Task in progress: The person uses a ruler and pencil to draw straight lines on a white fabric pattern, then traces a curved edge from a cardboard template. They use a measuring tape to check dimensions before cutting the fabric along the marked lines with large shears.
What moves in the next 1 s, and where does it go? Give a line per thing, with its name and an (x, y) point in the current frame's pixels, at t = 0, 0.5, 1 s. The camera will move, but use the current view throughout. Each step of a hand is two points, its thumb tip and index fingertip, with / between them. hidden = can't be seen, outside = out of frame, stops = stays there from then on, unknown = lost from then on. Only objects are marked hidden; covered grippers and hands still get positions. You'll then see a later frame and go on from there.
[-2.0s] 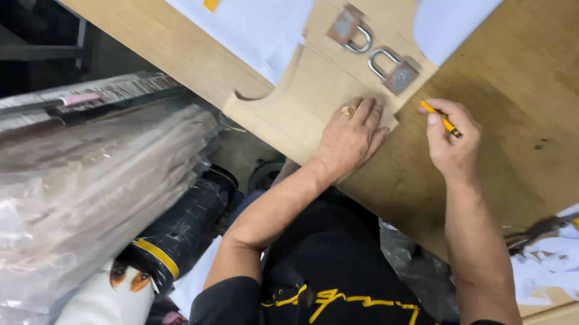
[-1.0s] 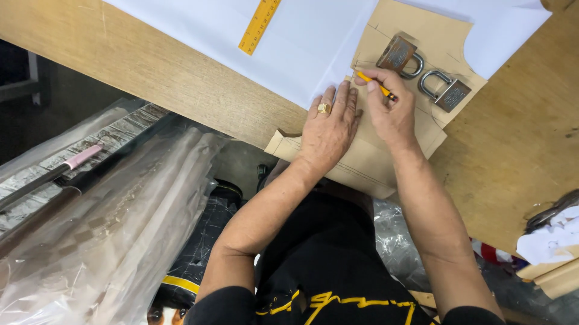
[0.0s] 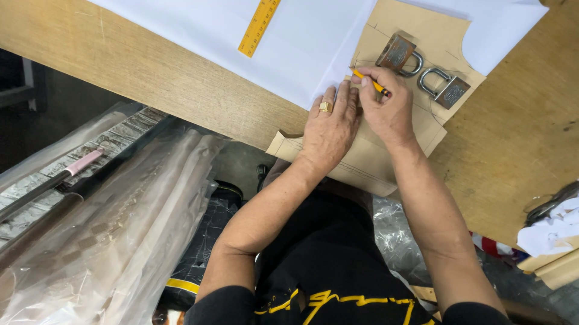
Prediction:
yellow pencil: (370, 81) (426, 100) (450, 174)
rusty padlock: (399, 55) (399, 55) (411, 55)
left hand: (359, 112)/(354, 88) (360, 112)/(356, 88) (419, 96)/(441, 74)
right hand: (362, 77)/(356, 71) (423, 96)/(415, 80) (443, 163)/(457, 154)

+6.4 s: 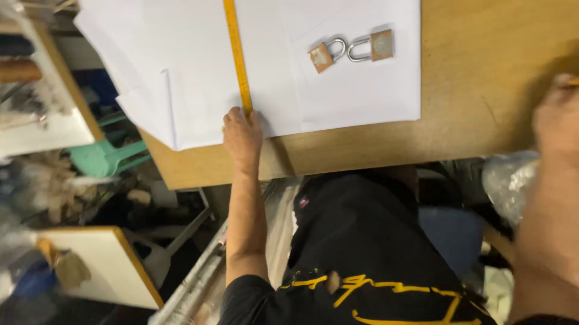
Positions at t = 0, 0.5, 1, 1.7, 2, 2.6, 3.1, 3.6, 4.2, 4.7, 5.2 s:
yellow pencil: (573, 82) (441, 128) (381, 128) (305, 129) (275, 130) (286, 103) (285, 101) (285, 107) (283, 100) stops
short yellow ruler: (237, 52) (234, 43) (367, 98) (380, 92) (374, 91) (371, 77) (371, 77) (372, 80) (358, 86) (355, 86) (353, 87)
left hand: (254, 114)/(240, 111) (246, 109)/(239, 107) (301, 122)/(301, 115) (292, 116)/(299, 115) (291, 112)/(296, 107) (286, 94)/(290, 90) (285, 93)/(290, 90) (283, 95)/(289, 93) (285, 103)/(288, 92) stops
right hand: (562, 82)/(560, 99) (425, 128)/(438, 118) (396, 142)/(400, 145) (421, 97)/(435, 83) (427, 84)/(449, 67) (413, 71)/(440, 61) (411, 70)/(438, 60) (395, 67)/(433, 63) (361, 89)/(420, 77) (362, 88)/(418, 77) unknown

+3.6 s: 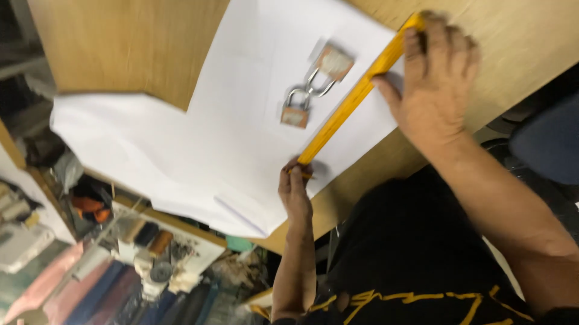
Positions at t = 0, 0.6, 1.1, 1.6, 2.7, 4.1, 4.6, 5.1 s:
yellow pencil: (306, 175) (299, 171) (298, 169) (298, 170) (371, 52) (300, 157) (303, 180) (288, 160)
short yellow ruler: (360, 92) (354, 104) (350, 104) (351, 103) (365, 77) hidden (357, 85) (350, 105)
left hand: (295, 169)/(299, 158) (302, 173)/(298, 158) (302, 172)/(298, 158) (301, 172)/(298, 159) (359, 77)/(363, 62) (290, 173)/(292, 163) (294, 199)/(298, 186) (278, 185)/(285, 176)
right hand: (370, 74)/(413, 29) (358, 106)/(413, 41) (358, 103)/(411, 38) unknown

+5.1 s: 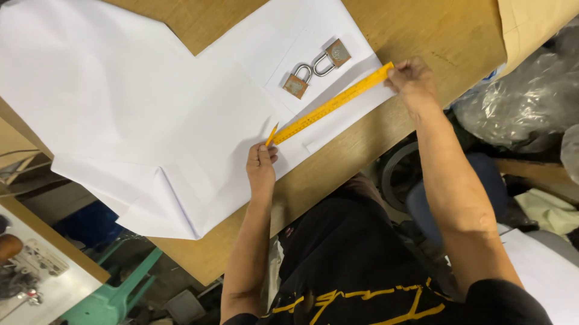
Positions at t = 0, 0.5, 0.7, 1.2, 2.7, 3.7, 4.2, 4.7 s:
yellow pencil: (271, 135) (360, 130) (416, 98) outside stops
short yellow ruler: (333, 104) (434, 14) outside outside stops
large shears with black handles: hidden hidden hidden hidden outside (413, 39) (423, 52) (428, 45)
left hand: (262, 148)/(269, 144) (357, 142)/(359, 128) (419, 105)/(416, 100) (452, 52)/(440, 45) outside (429, 72)/(425, 69) (437, 87)/(425, 86) (443, 74)/(426, 77)
right hand: (390, 72)/(396, 68) (489, 59)/(495, 54) (484, 39)/(485, 32) (528, 25)/(552, 11) outside (537, 26)/(540, 14) (540, 143)/(512, 144) outside

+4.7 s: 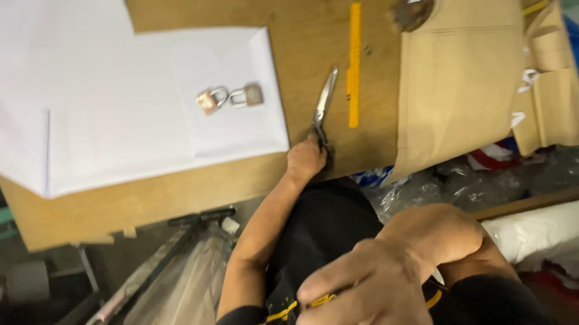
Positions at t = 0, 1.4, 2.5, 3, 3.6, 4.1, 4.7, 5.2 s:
large shears with black handles: (320, 119) (331, 95) (336, 94) stops
yellow measuring tape: (535, 8) outside (523, 16) (491, 47) (469, 50) (465, 74) outside (415, 93)
long orange ruler: hidden hidden (552, 106) (552, 106) (552, 106) outside (545, 24) hidden
left hand: (324, 147)/(314, 143) (338, 127)/(330, 126) (384, 81)/(371, 89) (401, 99)/(399, 97) (390, 125)/(378, 124) (376, 123)/(366, 113) (437, 75)/(418, 53) (356, 148)/(351, 143)
right hand: (337, 241)/(323, 230) (511, 22)/(524, 25) (403, 78)/(401, 74) (461, 45)/(450, 53) (482, 26)/outside (469, 26)/(476, 22) (446, 34)/(434, 37) (366, 136)/(360, 131)

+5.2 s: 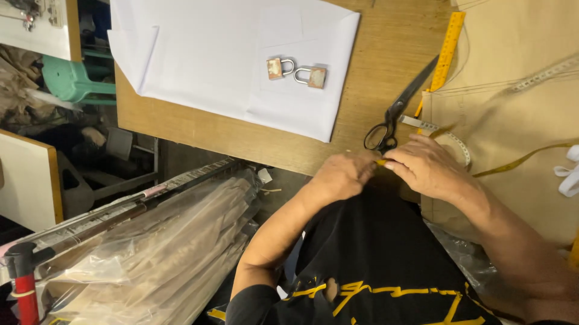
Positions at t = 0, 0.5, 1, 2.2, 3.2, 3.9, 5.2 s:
large shears with black handles: (396, 109) (396, 109) (396, 109) (396, 109) (396, 109) (396, 109) (354, 154)
yellow measuring tape: (425, 153) (340, 131) (324, 123) (312, 120) (320, 122) (321, 126) (316, 123)
left hand: (374, 170)/(375, 163) (244, 123)/(250, 123) (229, 105)/(232, 107) (242, 108)/(238, 101) (253, 127)/(254, 109) (339, 171)/(350, 165) (331, 183)/(333, 176)
right hand: (388, 164)/(387, 156) (364, 133)/(369, 142) (355, 130)/(360, 139) (337, 121)/(352, 136) (340, 124)/(360, 132) (343, 125)/(350, 127) (346, 129)/(351, 140)

